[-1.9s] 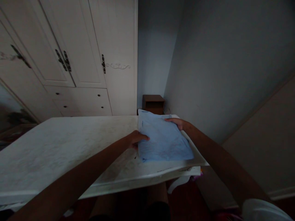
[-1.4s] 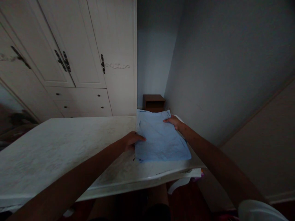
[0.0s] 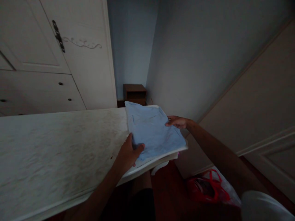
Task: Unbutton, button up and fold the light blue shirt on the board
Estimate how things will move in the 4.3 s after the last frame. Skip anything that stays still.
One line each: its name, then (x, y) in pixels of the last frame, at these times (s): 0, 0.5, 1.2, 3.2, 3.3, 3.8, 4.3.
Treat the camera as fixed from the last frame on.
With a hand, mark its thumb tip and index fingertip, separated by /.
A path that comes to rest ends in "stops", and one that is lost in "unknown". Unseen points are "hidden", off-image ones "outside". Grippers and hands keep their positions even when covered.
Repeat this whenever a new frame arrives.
left hand: (143, 144)/(132, 134) (145, 135)/(147, 129) (157, 153)/(151, 134) (97, 155)/(105, 150) (71, 157)/(81, 152) (3, 180)/(23, 172) outside
right hand: (166, 126)/(162, 121) (148, 108)/(147, 102) (123, 113)/(123, 107) unknown

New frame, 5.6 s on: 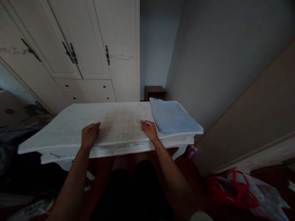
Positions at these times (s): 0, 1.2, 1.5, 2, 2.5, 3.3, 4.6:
light blue shirt: (173, 118) (174, 117) (172, 116) (141, 84) (51, 87) (92, 133) (69, 107)
left hand: (100, 123)/(98, 131) (101, 125)/(99, 133) (101, 125)/(99, 133) (100, 124)/(98, 133) (43, 121)/(1, 117) (27, 134)/(39, 138) outside
right hand: (141, 121)/(142, 130) (182, 113)/(185, 115) (178, 105)/(179, 104) (105, 19)/(114, 30) outside (118, 121)/(116, 118) (83, 43)/(86, 45)

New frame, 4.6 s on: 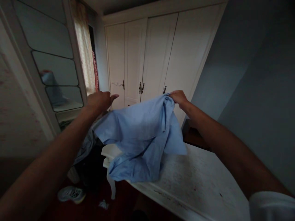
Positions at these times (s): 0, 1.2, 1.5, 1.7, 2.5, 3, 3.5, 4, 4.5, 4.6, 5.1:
light blue shirt: (141, 135) (129, 149) (134, 150) (141, 143) (145, 157) (160, 141) (155, 157) (151, 155) stops
right hand: (167, 97)/(168, 98) (157, 148)/(150, 142) (159, 123)/(154, 125) (160, 90)/(156, 91) (161, 136)/(159, 139) (173, 136)/(171, 133) (166, 140)/(162, 135) (161, 160)/(155, 152) (160, 159)/(156, 156) (156, 164)/(155, 160) (154, 158)/(157, 156)

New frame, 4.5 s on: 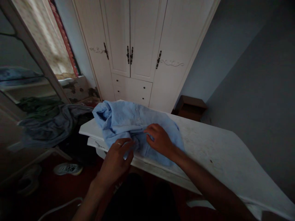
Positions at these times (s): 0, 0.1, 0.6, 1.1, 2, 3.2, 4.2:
left hand: (131, 149)/(135, 141) (138, 144)/(140, 140) (139, 133)/(140, 123) (147, 134)/(144, 126) (144, 132)/(145, 133) (145, 136)/(145, 138) (146, 136)/(144, 131)
right hand: (149, 134)/(144, 131) (145, 139)/(143, 136) (144, 133)/(147, 131) (151, 132)/(151, 131) (147, 130)/(146, 130) (147, 135)/(145, 136) (146, 134)/(143, 131)

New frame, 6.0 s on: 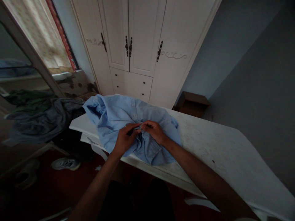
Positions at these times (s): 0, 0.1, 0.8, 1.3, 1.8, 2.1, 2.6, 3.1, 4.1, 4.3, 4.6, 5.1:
left hand: (140, 130)/(141, 126) (140, 130)/(141, 125) (139, 131)/(137, 125) (130, 125)/(132, 123) (143, 130)/(138, 124) (141, 131)/(139, 121) (145, 131)/(142, 130) (147, 129)/(144, 128) (145, 130)/(146, 132) (146, 131)/(145, 134) (146, 130)/(144, 132) (147, 132)/(147, 134)
right hand: (141, 127)/(141, 128) (141, 127)/(140, 127) (141, 130)/(140, 128) (147, 127)/(146, 127) (148, 133)/(145, 129) (152, 129)/(148, 128) (145, 130)/(143, 131) (147, 124)/(146, 126) (147, 128)/(144, 127) (147, 128)/(144, 127) (147, 128)/(144, 128) (147, 127)/(147, 129)

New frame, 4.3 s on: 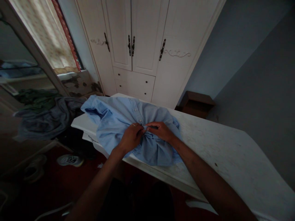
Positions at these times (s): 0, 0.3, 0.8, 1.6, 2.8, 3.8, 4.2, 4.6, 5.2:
left hand: (145, 131)/(145, 134) (145, 130)/(144, 132) (146, 132)/(146, 134) (131, 128)/(128, 135) (141, 131)/(138, 121) (140, 128)/(139, 127) stops
right hand: (147, 128)/(143, 127) (146, 128)/(143, 128) (146, 127)/(146, 129) (158, 123)/(162, 126) (141, 131)/(139, 131) (143, 125)/(142, 126) (139, 127)/(139, 126) (142, 127)/(142, 128) (142, 126)/(141, 127)

